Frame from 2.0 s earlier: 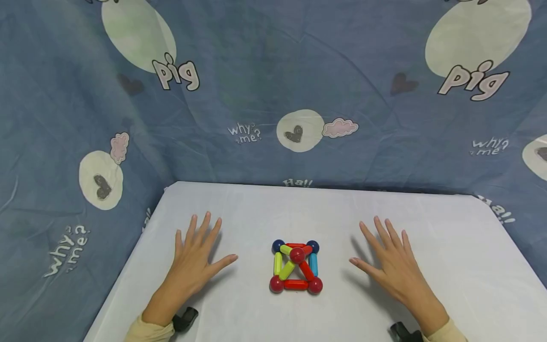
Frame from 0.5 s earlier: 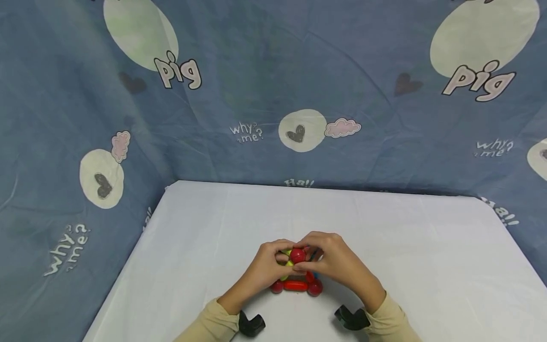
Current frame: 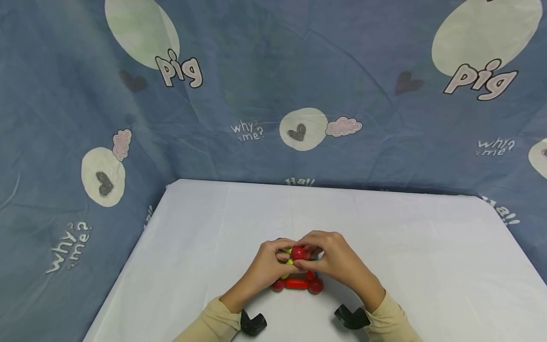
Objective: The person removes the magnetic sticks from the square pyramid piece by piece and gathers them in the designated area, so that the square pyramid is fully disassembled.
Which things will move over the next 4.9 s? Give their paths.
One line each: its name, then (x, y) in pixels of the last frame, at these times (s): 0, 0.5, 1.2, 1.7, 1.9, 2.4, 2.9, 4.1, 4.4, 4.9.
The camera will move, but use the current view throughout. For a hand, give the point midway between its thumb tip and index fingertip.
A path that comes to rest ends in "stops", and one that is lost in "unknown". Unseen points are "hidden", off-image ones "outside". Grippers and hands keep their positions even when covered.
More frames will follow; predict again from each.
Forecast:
red magnetic ball: (298, 254) (298, 252) (311, 238) (328, 230) (340, 231) (351, 231) stops
red magnetic stick: (309, 273) (309, 273) (309, 273) (309, 273) (309, 273) (309, 273) (309, 273) (309, 273) (305, 260) (304, 260)
left hand: (297, 255) (294, 254) (296, 253) (296, 254) (296, 253) (295, 253) (295, 253) (295, 251) (294, 246) (278, 260)
right hand: (286, 255) (286, 254) (300, 238) (319, 231) (330, 230) (343, 229) (342, 229) (305, 251) (301, 254) (302, 254)

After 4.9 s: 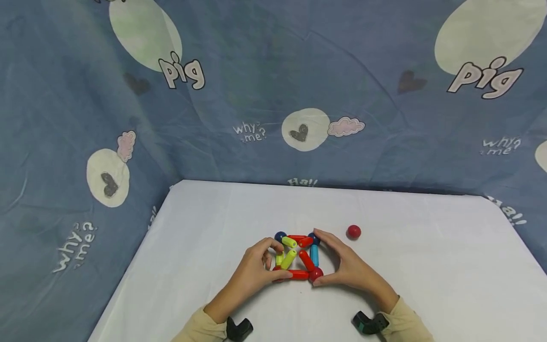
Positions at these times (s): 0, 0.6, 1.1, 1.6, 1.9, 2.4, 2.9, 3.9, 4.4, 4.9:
yellow magnetic stick: (288, 259) (288, 259) (287, 259) (270, 245) (248, 243) (238, 245) stops
left hand: (280, 260) (282, 263) (281, 261) (261, 246) (241, 242) (231, 244) (231, 244) (249, 236) (281, 237) (282, 242)

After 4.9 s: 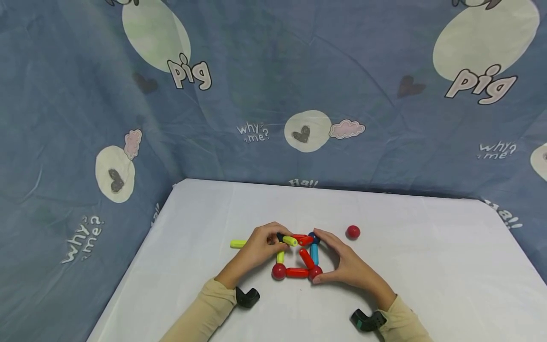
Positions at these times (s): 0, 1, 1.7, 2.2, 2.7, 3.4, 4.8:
yellow magnetic stick: (290, 240) (289, 241) (287, 240) (284, 234) (268, 227) (227, 230) (228, 234)
left hand: (283, 241) (283, 241) (281, 241) (278, 236) (261, 227) (222, 230) (220, 231)

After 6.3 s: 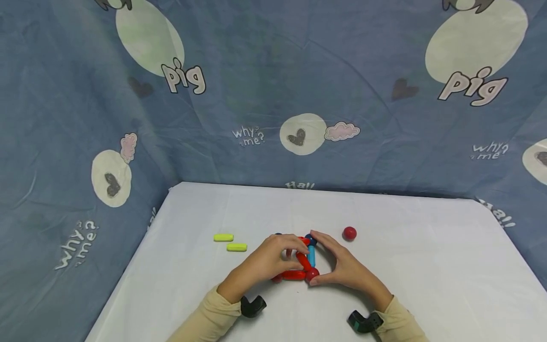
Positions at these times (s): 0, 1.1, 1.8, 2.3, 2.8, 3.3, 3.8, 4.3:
red magnetic stick: (303, 261) (300, 265) (299, 265) (299, 257) (298, 258) (267, 253) (218, 250) (219, 257)
left hand: (298, 259) (294, 264) (293, 264) (291, 257) (290, 260) (258, 253) (211, 250) (211, 256)

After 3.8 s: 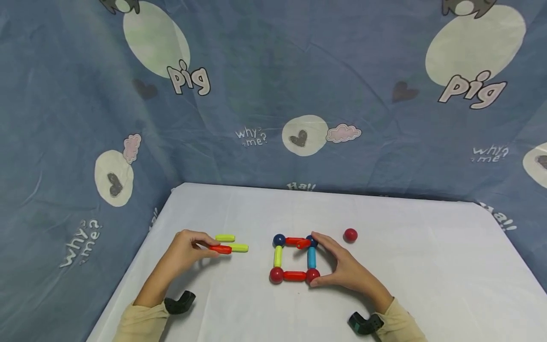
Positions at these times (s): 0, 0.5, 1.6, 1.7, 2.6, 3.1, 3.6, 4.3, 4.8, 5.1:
red magnetic stick: (303, 244) (303, 244) (303, 244) (303, 244) (303, 244) (303, 242) (302, 243) (300, 243) (266, 235) (257, 238)
left hand: (212, 250) (213, 256) (215, 252) (217, 251) (280, 238) (299, 244) (297, 245) (291, 243) (258, 236) (248, 238)

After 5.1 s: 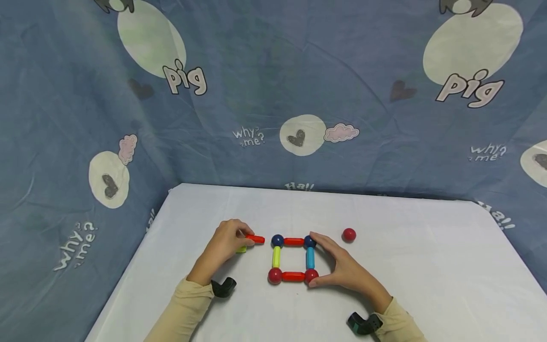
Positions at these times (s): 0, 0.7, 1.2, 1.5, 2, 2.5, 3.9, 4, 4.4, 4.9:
square frame of magnetic sticks and balls: (293, 258) (293, 258) (293, 258) (293, 258) (293, 258) (294, 264) (297, 287) (296, 284) (296, 284) (308, 290)
left hand: (246, 239) (244, 239) (244, 238) (244, 237) (245, 235) (271, 243) (287, 264) (283, 261) (283, 257) (286, 254)

